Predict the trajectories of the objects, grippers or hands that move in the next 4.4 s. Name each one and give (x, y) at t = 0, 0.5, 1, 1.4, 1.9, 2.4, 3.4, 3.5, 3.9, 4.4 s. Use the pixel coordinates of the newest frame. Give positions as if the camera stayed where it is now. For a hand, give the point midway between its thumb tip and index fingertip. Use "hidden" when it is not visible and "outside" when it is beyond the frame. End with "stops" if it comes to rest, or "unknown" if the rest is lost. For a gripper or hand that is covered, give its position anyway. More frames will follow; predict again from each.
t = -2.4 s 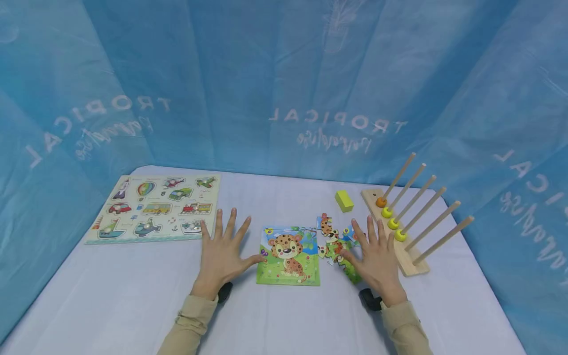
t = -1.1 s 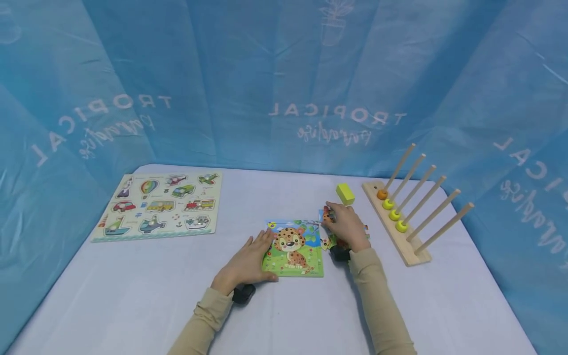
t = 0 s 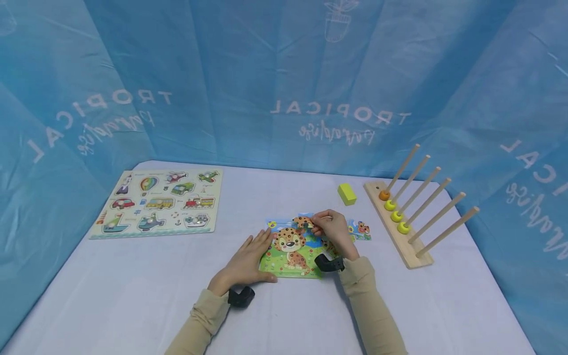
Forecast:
jigsaw piece with spotted leopard forehead: (303, 223) (292, 233) stops
blue jigsaw piece with leopard ear: (363, 229) (363, 229) (363, 229) (363, 229) (363, 229) (363, 229) (363, 229) (363, 228) (361, 227) (324, 220)
right hand: (308, 217) (291, 228) (292, 227) (292, 227) (288, 230) (289, 231) (354, 222) (354, 223) (353, 222) (322, 215)

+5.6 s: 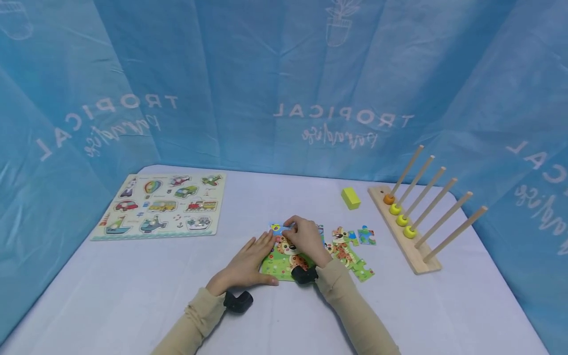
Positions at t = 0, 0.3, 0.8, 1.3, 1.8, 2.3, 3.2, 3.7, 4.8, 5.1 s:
jigsaw piece with leopard face: (339, 235) (339, 235) (339, 235) (339, 235) (339, 235) (339, 235) (347, 224) (313, 230) (294, 247) (294, 247)
right hand: (277, 228) (278, 227) (277, 229) (276, 229) (299, 224) (330, 228) (335, 221) (309, 225) (291, 242) (293, 241)

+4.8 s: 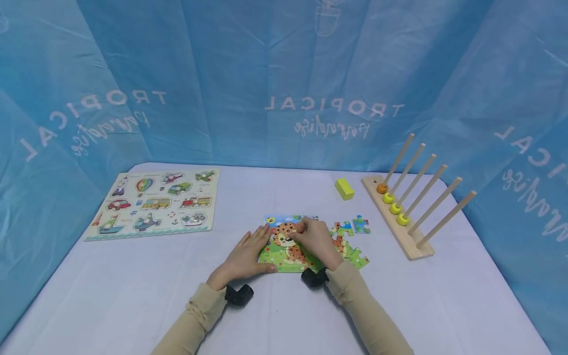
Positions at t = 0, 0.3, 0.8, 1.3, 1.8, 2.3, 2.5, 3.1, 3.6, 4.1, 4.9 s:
blue and green jigsaw piece: (344, 228) (344, 228) (344, 228) (344, 228) (343, 225) (337, 219) (321, 225) (309, 237) (308, 239) stops
right hand: (287, 235) (289, 233) (327, 210) (336, 224) (334, 223) (328, 213) (317, 220) (301, 235) (299, 236) (309, 227) (352, 221)

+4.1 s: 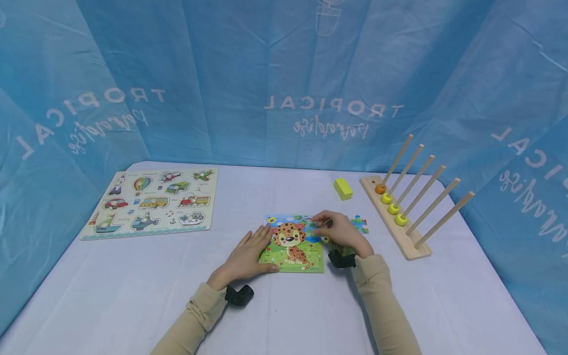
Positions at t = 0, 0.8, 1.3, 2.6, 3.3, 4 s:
blue jigsaw corner piece: (360, 225) (360, 225) (356, 223) (329, 222) (311, 228) (308, 228)
right hand: (308, 227) (350, 221) (344, 223) (327, 213) (307, 219) (305, 221)

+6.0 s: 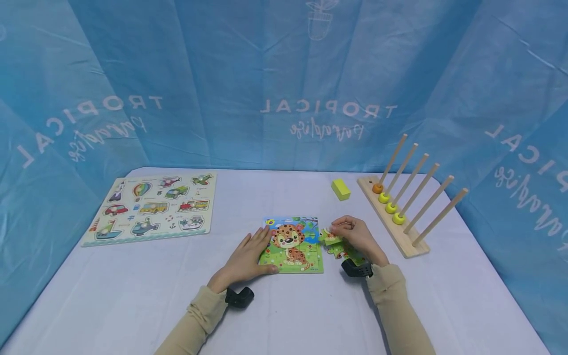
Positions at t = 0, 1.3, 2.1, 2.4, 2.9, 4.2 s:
green jigsaw piece with leopard paws: (331, 237) (290, 257) stops
right hand: (323, 227) (286, 251) (286, 252) (285, 252) (285, 251) (333, 239)

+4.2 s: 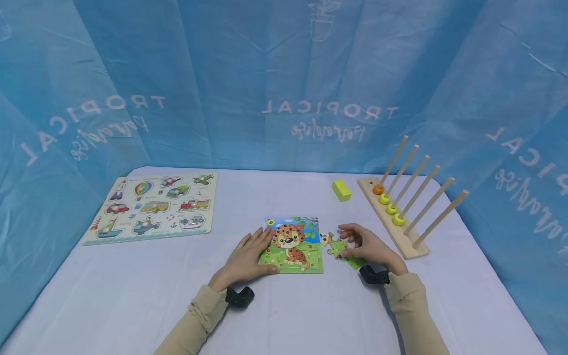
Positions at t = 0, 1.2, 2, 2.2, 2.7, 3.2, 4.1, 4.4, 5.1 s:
green jigsaw piece with leopard tail: (338, 249) (342, 240) (309, 257) stops
green jigsaw piece with leopard cheek: (327, 238) (327, 238) (327, 238) (327, 238) (327, 238) (327, 238) (327, 238) (334, 237) (343, 238)
right hand: (333, 239) (338, 233) (307, 250) (305, 251) (304, 253) (309, 248) (326, 234) (328, 235) (334, 232)

